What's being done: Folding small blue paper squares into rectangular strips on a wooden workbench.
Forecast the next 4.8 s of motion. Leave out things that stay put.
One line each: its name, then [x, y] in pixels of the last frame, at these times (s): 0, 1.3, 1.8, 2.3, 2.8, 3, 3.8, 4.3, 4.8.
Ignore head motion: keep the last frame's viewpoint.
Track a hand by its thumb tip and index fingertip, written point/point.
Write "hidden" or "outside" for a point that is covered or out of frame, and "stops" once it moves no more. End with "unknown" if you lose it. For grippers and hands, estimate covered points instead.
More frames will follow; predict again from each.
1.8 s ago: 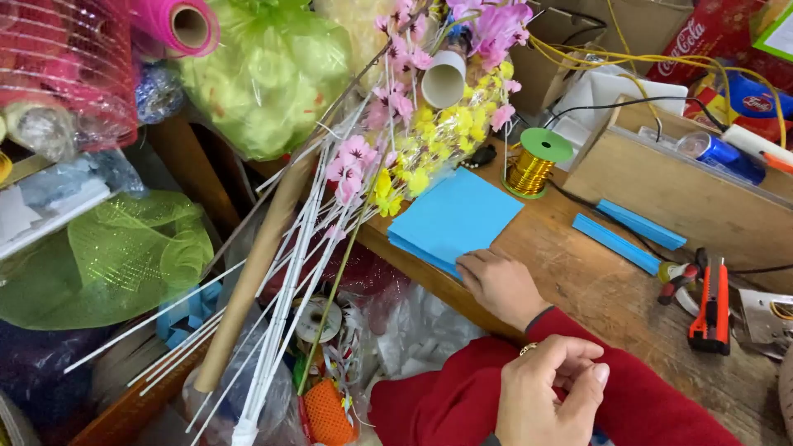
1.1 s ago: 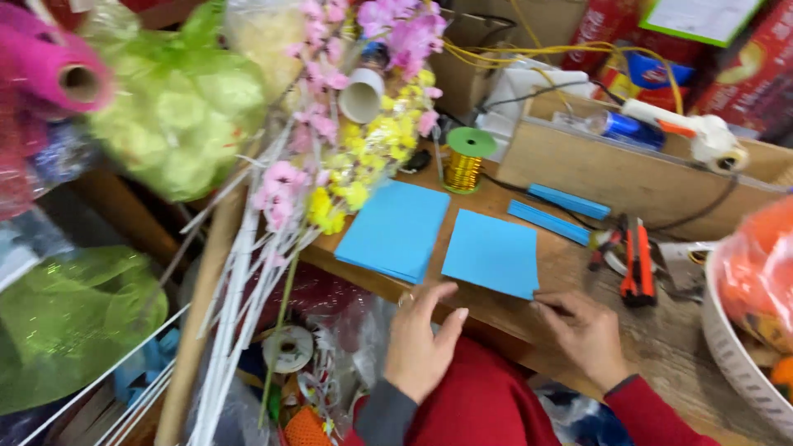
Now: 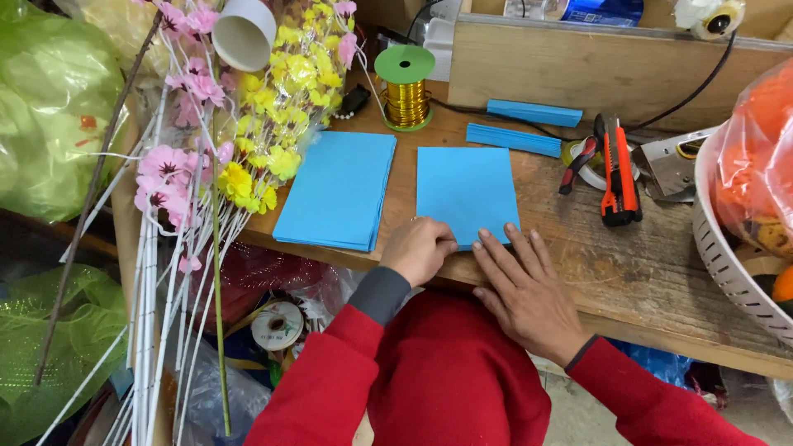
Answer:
blue paper sheet: [467, 197] [467, 200] [464, 200] [468, 200] [464, 201] [467, 203] [470, 209] [471, 220] [496, 212]
left hand: [454, 248]/[453, 247] [492, 303]/[474, 254] [484, 297]/[473, 253] [475, 292]/[470, 256] [516, 290]/[508, 248] [504, 290]/[501, 249] [430, 289]/[395, 239] [433, 216]/[420, 204] [441, 273]/[466, 248]
right hand: [473, 289]/[472, 246] [488, 302]/[479, 250] [483, 299]/[477, 250] [499, 299]/[498, 250] [517, 301]/[515, 253] [519, 305]/[518, 256] [494, 312]/[497, 262] [461, 279]/[464, 271] [483, 268]/[485, 263]

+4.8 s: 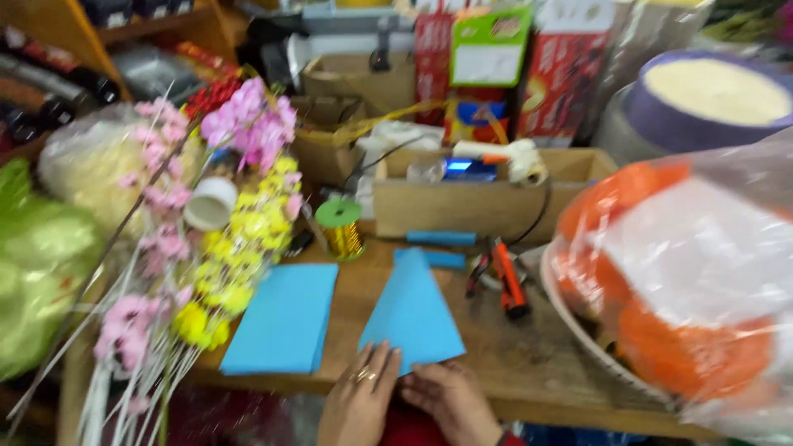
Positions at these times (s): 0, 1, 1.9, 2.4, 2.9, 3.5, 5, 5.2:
blue paper sheet: [413, 317] [396, 317] [397, 318] [396, 319] [396, 318] [399, 320] [393, 328] [381, 316]
left hand: [379, 379]/[397, 352] [393, 371]/[403, 354] [395, 384]/[404, 359] [396, 385]/[405, 361] [396, 386]/[406, 362] [391, 388]/[407, 362] [365, 403]/[350, 387] [396, 397]/[372, 370]
right hand: [414, 369]/[416, 365] [426, 356]/[419, 351] [435, 369]/[421, 363] [433, 382]/[431, 355] [421, 391]/[415, 357] [456, 382]/[448, 359] [406, 390]/[399, 368] [397, 362]/[393, 349]

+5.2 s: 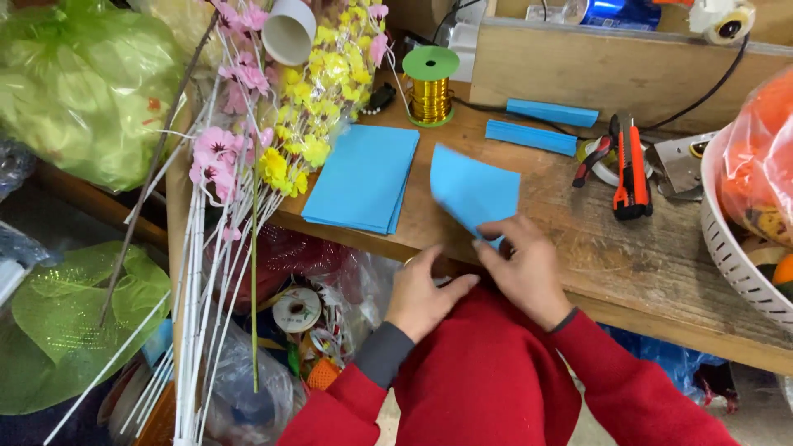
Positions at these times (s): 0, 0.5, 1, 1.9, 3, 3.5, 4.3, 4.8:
left hand: [475, 279]/[450, 248] [452, 247]/[464, 232] [452, 243]/[460, 234] [449, 246]/[458, 238] [457, 269]/[462, 245] [451, 275]/[463, 242] stops
right hand: [481, 245]/[479, 231] [532, 255]/[583, 213] [510, 243]/[507, 237] [504, 243]/[500, 235] [493, 265]/[478, 247] [489, 266]/[479, 244] [489, 275]/[486, 244] [536, 275]/[532, 248]

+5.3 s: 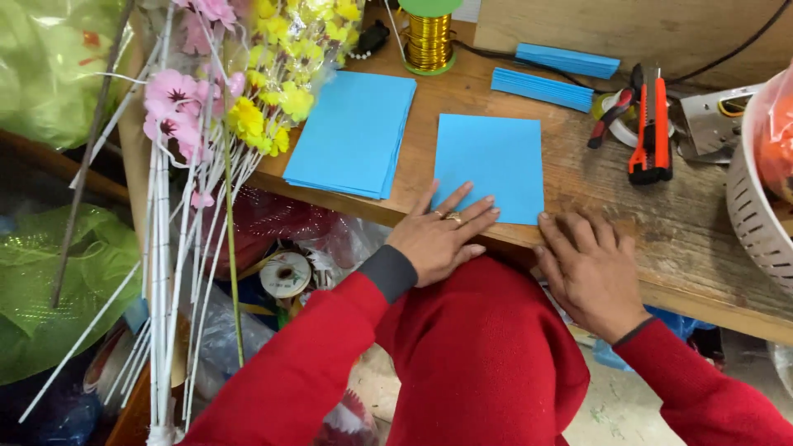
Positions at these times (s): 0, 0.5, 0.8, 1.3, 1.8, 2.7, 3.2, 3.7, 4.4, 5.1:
blue paper sheet: [489, 168] [489, 168] [483, 166] [501, 108] [485, 168] stops
left hand: [483, 249]/[497, 211] [420, 250]/[406, 196] [423, 252]/[412, 238] [495, 219]/[488, 167] [460, 215]/[471, 205] [464, 212]/[462, 207] [462, 213]/[462, 211] [459, 228]/[468, 208] [507, 241]/[508, 209] [426, 243]/[411, 200]
right hand: [540, 251]/[540, 217] [540, 251]/[543, 217] [483, 245]/[489, 199] [526, 174]/[530, 181] [526, 231]/[528, 203] [515, 214]/[514, 205] [510, 221]/[484, 208] [501, 233]/[486, 214] [542, 235]/[535, 220] [504, 238]/[509, 195]

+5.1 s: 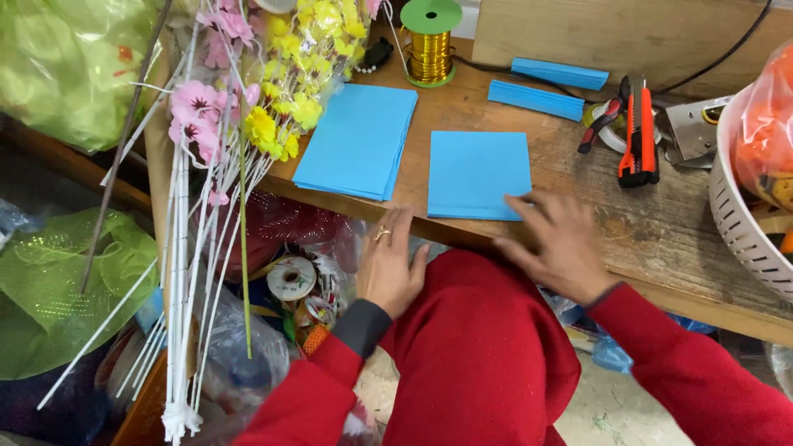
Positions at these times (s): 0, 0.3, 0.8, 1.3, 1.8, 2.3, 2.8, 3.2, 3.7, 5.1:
blue paper sheet: [480, 175] [474, 181] [496, 172] [485, 176] [487, 175] [486, 175] [488, 177] [487, 180] [485, 177] [488, 113]
left hand: [426, 247]/[412, 206] [452, 249]/[431, 227] [470, 215]/[480, 193] [465, 213]/[469, 210] [464, 212]/[466, 205] [464, 216]/[465, 210] [466, 217]/[468, 213] [463, 220]/[467, 215] [516, 234]/[510, 207] [478, 221]/[474, 175]
right hand: [499, 242]/[504, 201] [471, 224]/[471, 205] [501, 207]/[504, 213] [525, 217]/[520, 210] [517, 208]/[514, 200] [516, 210]/[512, 200] [493, 239]/[480, 216] [511, 239]/[496, 219] [546, 236]/[537, 216] [505, 183]/[515, 177]

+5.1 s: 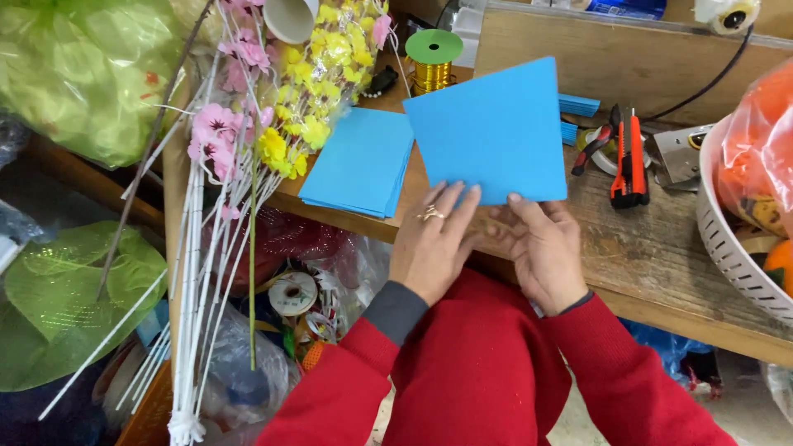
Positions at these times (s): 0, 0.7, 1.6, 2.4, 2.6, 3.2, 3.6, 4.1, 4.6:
blue paper sheet: [491, 134] [481, 196] [480, 198] [481, 200] [479, 201] [477, 197] [482, 203] [471, 207] [469, 175]
left hand: [481, 235]/[477, 191] [458, 228]/[468, 222] [467, 228]/[464, 225] [463, 251]/[469, 226] [459, 250]/[466, 226] [516, 261]/[511, 233] [446, 259]/[446, 218] [441, 243]/[418, 232] [456, 200]/[468, 175]
right hand: [507, 199]/[516, 194] [513, 232]/[508, 224] [508, 231]/[507, 224] [493, 253]/[480, 232] [511, 254]/[496, 235] [530, 258]/[522, 244] [539, 258]/[521, 237] [475, 250]/[473, 232] [515, 219]/[526, 180]

